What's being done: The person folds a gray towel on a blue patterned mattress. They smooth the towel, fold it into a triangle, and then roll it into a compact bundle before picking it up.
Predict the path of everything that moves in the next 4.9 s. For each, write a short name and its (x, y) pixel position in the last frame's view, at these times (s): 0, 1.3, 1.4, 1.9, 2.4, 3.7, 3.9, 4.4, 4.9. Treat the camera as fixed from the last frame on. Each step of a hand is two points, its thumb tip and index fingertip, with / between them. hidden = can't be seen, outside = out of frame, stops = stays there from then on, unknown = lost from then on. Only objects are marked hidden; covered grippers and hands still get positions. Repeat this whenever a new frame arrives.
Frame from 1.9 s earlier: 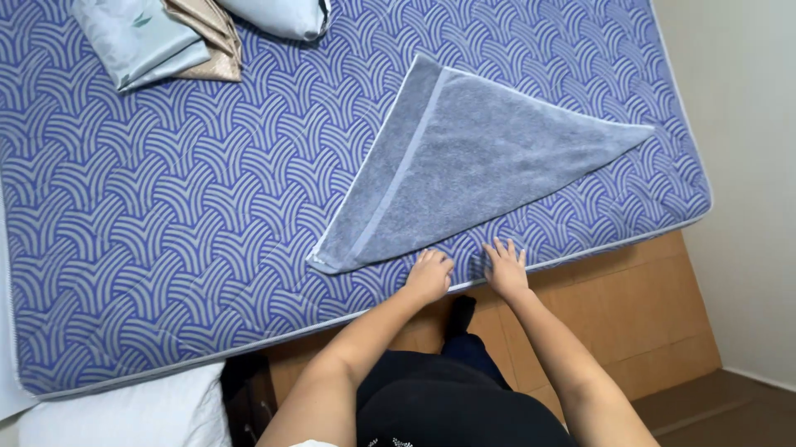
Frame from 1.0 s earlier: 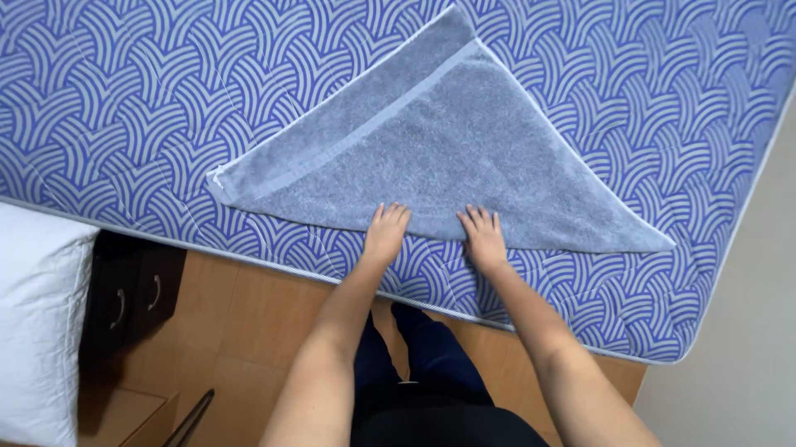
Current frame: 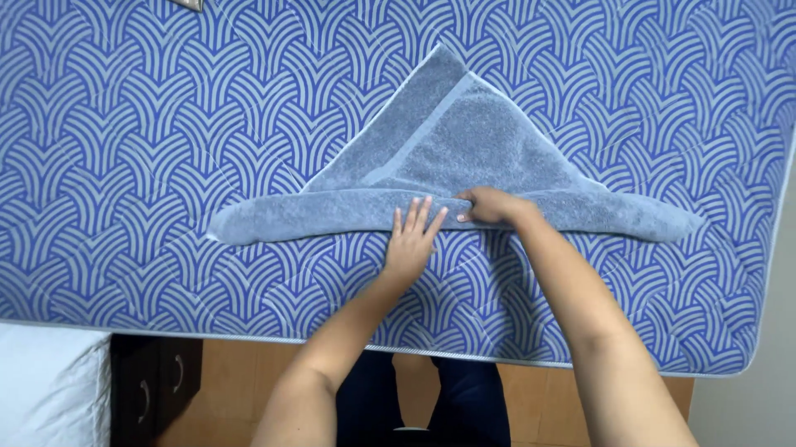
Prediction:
gray towel with white edging: (450, 174) (399, 215) (388, 247) (364, 267) (355, 252) (359, 199) (348, 208) (342, 227) (439, 255)
left hand: (436, 247)/(441, 208) (372, 218)/(384, 207) (357, 258)/(374, 237) (271, 274)/(246, 256) (231, 218)/(242, 214) (283, 201)/(309, 184) (308, 210)/(324, 193) (299, 241)/(314, 200) (370, 307)/(406, 280)
right hand: (460, 215)/(451, 191) (434, 231)/(427, 217) (421, 273)/(420, 249) (401, 281)/(400, 255) (260, 287)/(257, 251) (291, 211)/(305, 204) (274, 225)/(312, 228) (315, 241)/(328, 229) (428, 267)/(421, 259)

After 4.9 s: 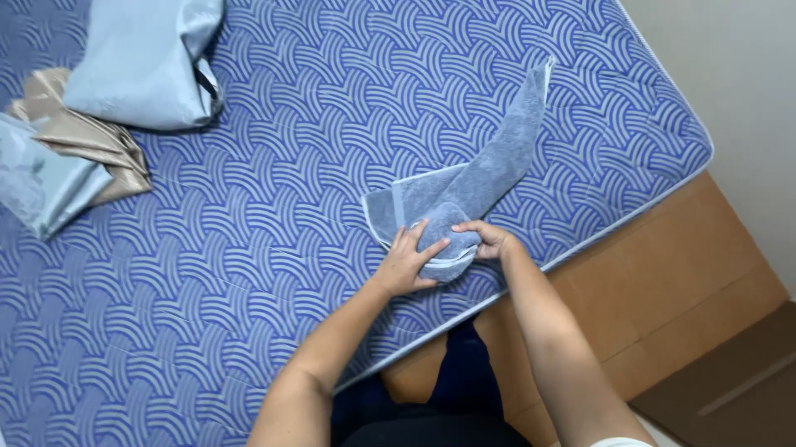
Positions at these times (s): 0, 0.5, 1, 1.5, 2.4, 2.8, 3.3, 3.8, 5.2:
gray towel with white edging: (458, 205) (508, 192) (506, 196) (507, 181) (497, 200) (515, 240) (516, 239) (513, 233) (506, 238)
left hand: (435, 286)/(448, 241) (516, 235)/(513, 196) (537, 225)/(526, 181) (542, 198)/(526, 173) (519, 206)/(503, 185) (515, 254)/(503, 236) (524, 262)/(514, 254) (527, 268)/(525, 262) (493, 269)/(461, 275)
right hand: (454, 231)/(443, 232) (508, 239)/(516, 197) (515, 201)/(508, 191) (551, 152)/(546, 155) (538, 204)/(521, 187) (549, 266)/(521, 246) (533, 241)/(537, 244) (517, 247)/(513, 238) (518, 260)/(513, 245)

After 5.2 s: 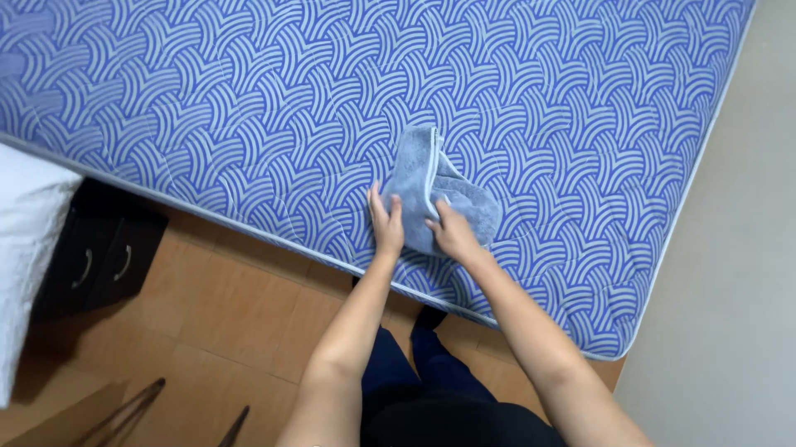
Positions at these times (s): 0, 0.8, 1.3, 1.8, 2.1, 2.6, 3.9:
gray towel with white edging: (438, 196) (509, 246) (521, 269) (478, 287) (392, 276) (189, 332) outside
left hand: (400, 198)/(379, 182) (472, 250)/(492, 239) (493, 233)/(492, 207) (459, 255)/(445, 232) (351, 258)/(338, 238) (132, 359)/(145, 339) outside
right hand: (428, 221)/(439, 210) (478, 290)/(504, 270) (546, 294)/(548, 297) (516, 304)/(508, 296) (437, 268)/(429, 262) (211, 321)/(214, 287) outside

